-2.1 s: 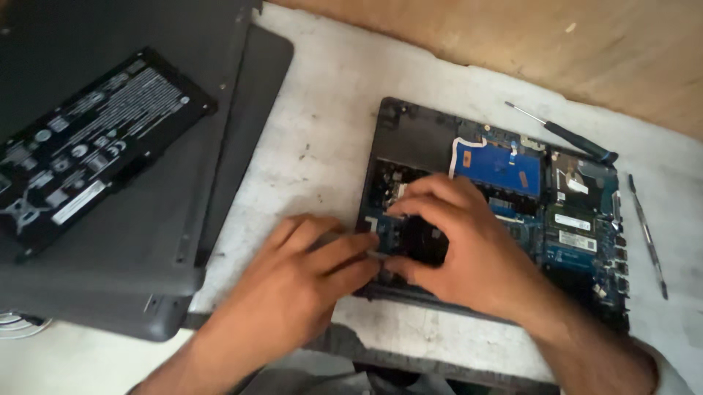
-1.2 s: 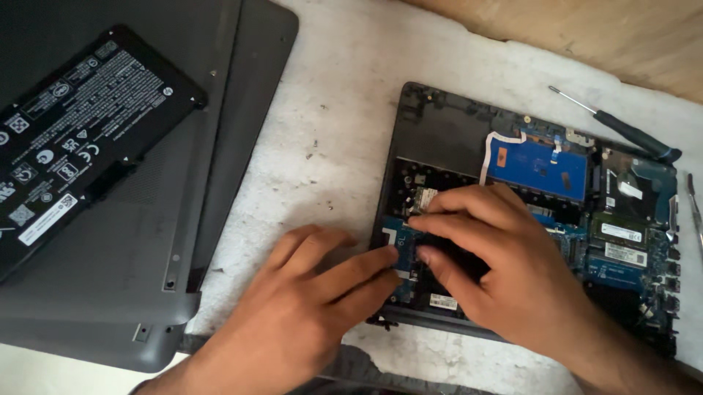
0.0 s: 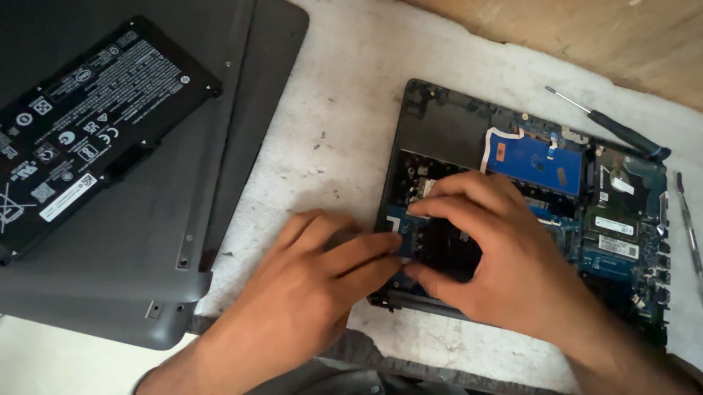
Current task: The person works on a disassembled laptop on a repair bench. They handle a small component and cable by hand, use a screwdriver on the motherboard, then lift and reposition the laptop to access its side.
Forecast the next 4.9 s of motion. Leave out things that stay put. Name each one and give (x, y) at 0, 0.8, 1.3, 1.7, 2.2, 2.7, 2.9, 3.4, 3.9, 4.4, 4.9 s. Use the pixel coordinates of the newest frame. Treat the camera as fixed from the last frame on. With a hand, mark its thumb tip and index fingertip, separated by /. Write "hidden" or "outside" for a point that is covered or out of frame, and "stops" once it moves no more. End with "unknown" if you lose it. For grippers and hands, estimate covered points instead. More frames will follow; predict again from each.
dark green-handled screwdriver: (609, 123) (609, 123) (609, 123) (609, 123) (609, 123) (609, 123) (609, 123) (609, 123) (609, 123) (609, 123) (664, 99)
small blue circuit board: (401, 239) (401, 239) (403, 246) (404, 244) (394, 234) (402, 245) (405, 258) stops
left hand: (345, 300)/(394, 262) (346, 293)/(393, 259) (347, 270)/(395, 248) (324, 257)/(373, 234) (317, 232)/(351, 219) (343, 236)/(373, 223) (348, 231)/(378, 218) (285, 203)/(306, 184) (313, 161)/(317, 159) (325, 137)/(316, 137) (375, 166)/(370, 159)
right hand: (415, 276)/(414, 214) (412, 272)/(414, 210) (420, 242)/(420, 206) (690, 288)/(691, 253) (689, 276)/(695, 267) (692, 241)/(690, 240) (697, 243)/(690, 241) (669, 226)/(664, 227) outside (602, 98)/(612, 86) (636, 107)/(660, 82)

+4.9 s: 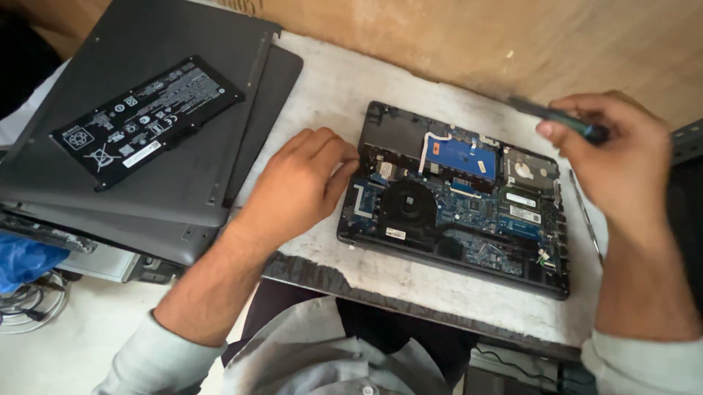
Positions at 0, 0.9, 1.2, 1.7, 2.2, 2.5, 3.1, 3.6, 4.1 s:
dark green-handled screwdriver: (544, 113) (441, 204) (437, 204) (440, 196) (441, 183) (447, 184) (419, 191) (415, 191) (410, 193)
left hand: (353, 169)/(348, 161) (357, 196)/(353, 184) (361, 200)/(355, 189) (363, 208)/(361, 196) (366, 212)/(364, 203) (368, 217)/(370, 200) (356, 216)/(363, 205) (359, 221)/(366, 208) (361, 222)/(366, 210)
right hand: (546, 130)/(559, 112) (460, 209)/(481, 206) (454, 209)/(474, 205) (446, 209)/(481, 174) (428, 196)/(488, 152) (434, 192)/(498, 143) (405, 205)/(450, 149) (402, 205)/(439, 150) (394, 209)/(427, 152)

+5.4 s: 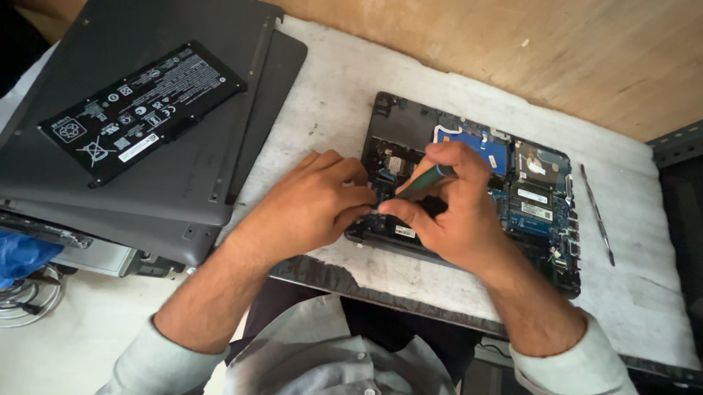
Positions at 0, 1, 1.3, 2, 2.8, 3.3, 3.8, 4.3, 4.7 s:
dark green-handled screwdriver: (415, 188) (411, 187) (413, 185) (418, 184) (458, 162) (456, 175) (457, 184) (454, 194) (464, 164)
left hand: (365, 218)/(371, 204) (366, 217)/(373, 203) (367, 218)/(371, 204) (337, 174)/(355, 160) (319, 162)/(325, 162) (372, 162)/(371, 164) (366, 160)/(366, 168) (363, 162)/(369, 169) (358, 155)/(358, 150)
right hand: (392, 206)/(433, 149) (397, 209)/(428, 154) (391, 204)/(432, 148) (388, 196)/(437, 145) (433, 166)/(511, 122) (438, 173)/(512, 169) (437, 182)/(520, 185) (429, 191)/(512, 212) (441, 168)/(529, 149)

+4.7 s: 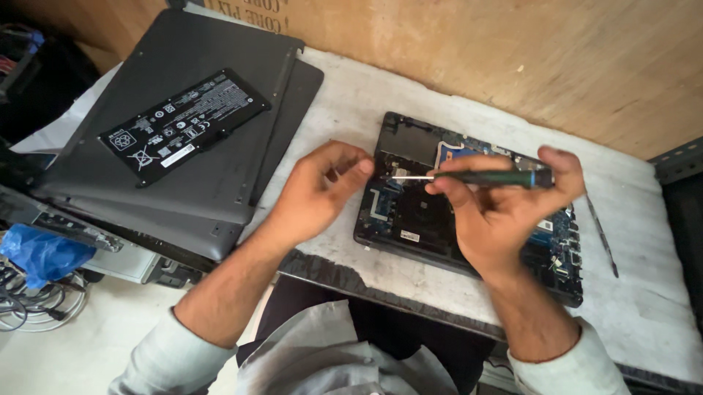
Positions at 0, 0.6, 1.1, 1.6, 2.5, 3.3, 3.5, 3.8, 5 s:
dark green-handled screwdriver: (467, 177) (439, 167) (435, 168) (428, 166) (425, 165) (425, 164) (428, 169) (431, 169) (608, 153)
left hand: (369, 169)/(369, 165) (373, 210)/(377, 191) (375, 212)/(379, 190) (375, 213)/(379, 191) (378, 212)/(380, 192) (375, 212)/(380, 192) (377, 213)/(380, 192) (377, 212)/(381, 189) (382, 180)/(389, 182)
right hand: (446, 180)/(528, 163) (421, 173)/(479, 123) (416, 175)/(469, 127) (412, 178)/(456, 128) (410, 180)/(449, 126) (408, 182)/(450, 127) (410, 179)/(453, 126) (407, 179)/(457, 129) (575, 161)/(623, 100)

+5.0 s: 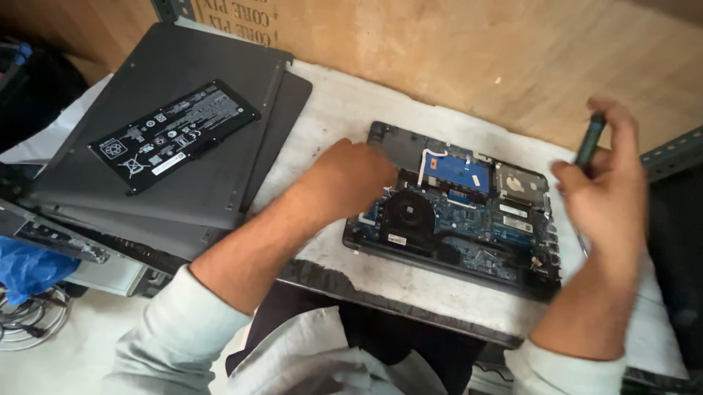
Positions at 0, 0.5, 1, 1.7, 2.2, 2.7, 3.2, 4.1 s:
dark green-handled screwdriver: (583, 159) (596, 219) (584, 228) (581, 239) (578, 251) stops
right hand: (554, 167)/(595, 110) (580, 230)/(568, 208) (567, 228)/(555, 211) (507, 172)/(506, 163) (398, 217)/(389, 204) (388, 206)/(385, 197) (391, 215)/(380, 200) (390, 196)/(392, 191)

